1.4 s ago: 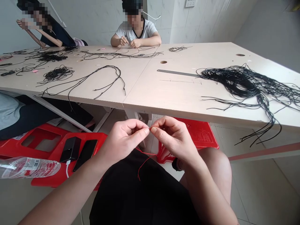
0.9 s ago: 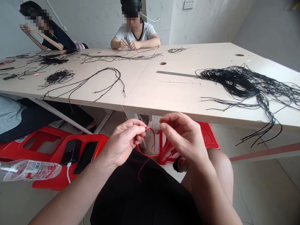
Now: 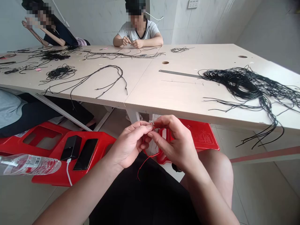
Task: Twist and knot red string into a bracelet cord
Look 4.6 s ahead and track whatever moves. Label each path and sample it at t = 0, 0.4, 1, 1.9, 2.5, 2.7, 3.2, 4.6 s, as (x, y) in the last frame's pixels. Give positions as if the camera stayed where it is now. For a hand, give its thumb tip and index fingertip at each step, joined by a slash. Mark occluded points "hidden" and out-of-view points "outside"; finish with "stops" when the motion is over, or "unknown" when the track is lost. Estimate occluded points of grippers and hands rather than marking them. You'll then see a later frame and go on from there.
red string: (152, 128) (144, 129) (149, 129) (148, 131) (146, 134) (137, 130) (161, 135) hidden
left hand: (153, 126)/(151, 129) (146, 119)/(145, 122) (152, 122)/(149, 127) (147, 131)/(142, 126) (136, 134)/(141, 122) (127, 124)/(132, 114) (157, 137)/(155, 140) (187, 183)/(184, 185)
right hand: (151, 132)/(154, 128) (151, 130)/(151, 133) (152, 131)/(154, 133) (152, 126)/(155, 134) (153, 126)/(155, 134) (157, 124)/(158, 132) (170, 137)/(174, 145) (187, 183)/(184, 184)

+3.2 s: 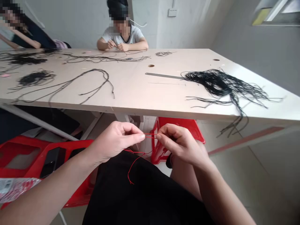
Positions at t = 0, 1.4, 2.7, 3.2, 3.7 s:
left hand: (146, 138)/(144, 141) (178, 179)/(176, 181) (172, 196)/(169, 197) (165, 196)/(164, 194) (161, 193)/(158, 196)
right hand: (158, 136)/(162, 143) (178, 179)/(177, 181) (179, 181)/(177, 163) (176, 175)/(174, 160) unknown

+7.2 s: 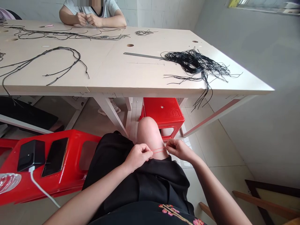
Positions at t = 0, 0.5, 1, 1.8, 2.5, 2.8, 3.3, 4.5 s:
red string: (158, 150) (162, 149) (151, 154) (144, 137) (145, 139) (152, 148) (156, 157) (148, 162)
left hand: (152, 154)/(150, 156) (151, 154)/(149, 156) (151, 152)/(149, 155) (143, 136)/(141, 139) (147, 141)/(145, 143) (153, 150)/(150, 152) (149, 159)/(146, 161) (150, 156)/(147, 159)
right hand: (167, 148)/(171, 151) (180, 140)/(180, 139) unknown

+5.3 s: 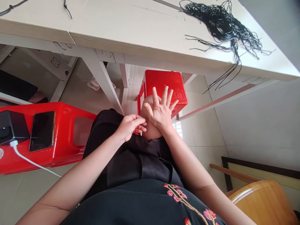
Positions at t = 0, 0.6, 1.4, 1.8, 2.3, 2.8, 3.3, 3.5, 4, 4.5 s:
red string: (146, 122) (146, 116) (145, 108) (145, 107) (145, 108) (145, 107) (144, 107) (144, 108) (144, 110) (144, 111)
left hand: (147, 120)/(144, 121) (146, 115)/(144, 116) (145, 107)/(142, 109) (144, 107)/(142, 108) (141, 108)/(142, 108) (142, 111)/(140, 108) (141, 108)/(141, 112) (142, 111)/(141, 110) (141, 111)/(140, 112) (141, 112)/(140, 113)

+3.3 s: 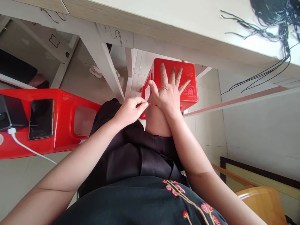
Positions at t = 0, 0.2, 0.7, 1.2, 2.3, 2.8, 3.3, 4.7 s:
red string: (151, 104) (150, 105) (151, 107) (151, 109) (153, 110) stops
left hand: (148, 105)/(147, 109) (149, 109)/(147, 107) (147, 109)/(145, 109) (148, 110)/(146, 111) (149, 108)/(148, 113) (149, 109)/(147, 113) (148, 113)/(146, 114) (150, 111)/(149, 114)

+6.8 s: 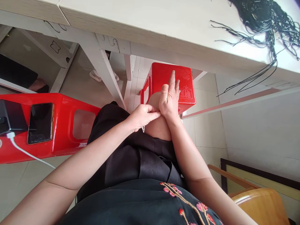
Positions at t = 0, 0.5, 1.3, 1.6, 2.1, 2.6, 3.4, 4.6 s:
red string: hidden hidden (165, 128) (165, 123) (162, 118) (161, 117) (159, 120) (158, 120)
left hand: (163, 114)/(161, 116) (162, 117)/(160, 117) (165, 130)/(159, 131) (169, 128)/(161, 129) (166, 121)/(160, 121) (161, 116)/(153, 120) (152, 120)/(156, 118) (161, 126)/(160, 122)
right hand: (163, 84)/(173, 70) (175, 84)/(171, 71) (168, 124)/(169, 128) (168, 121)/(169, 116) (159, 128)/(162, 122) (159, 125)/(158, 127) (165, 120)/(165, 125) (160, 124)/(160, 129)

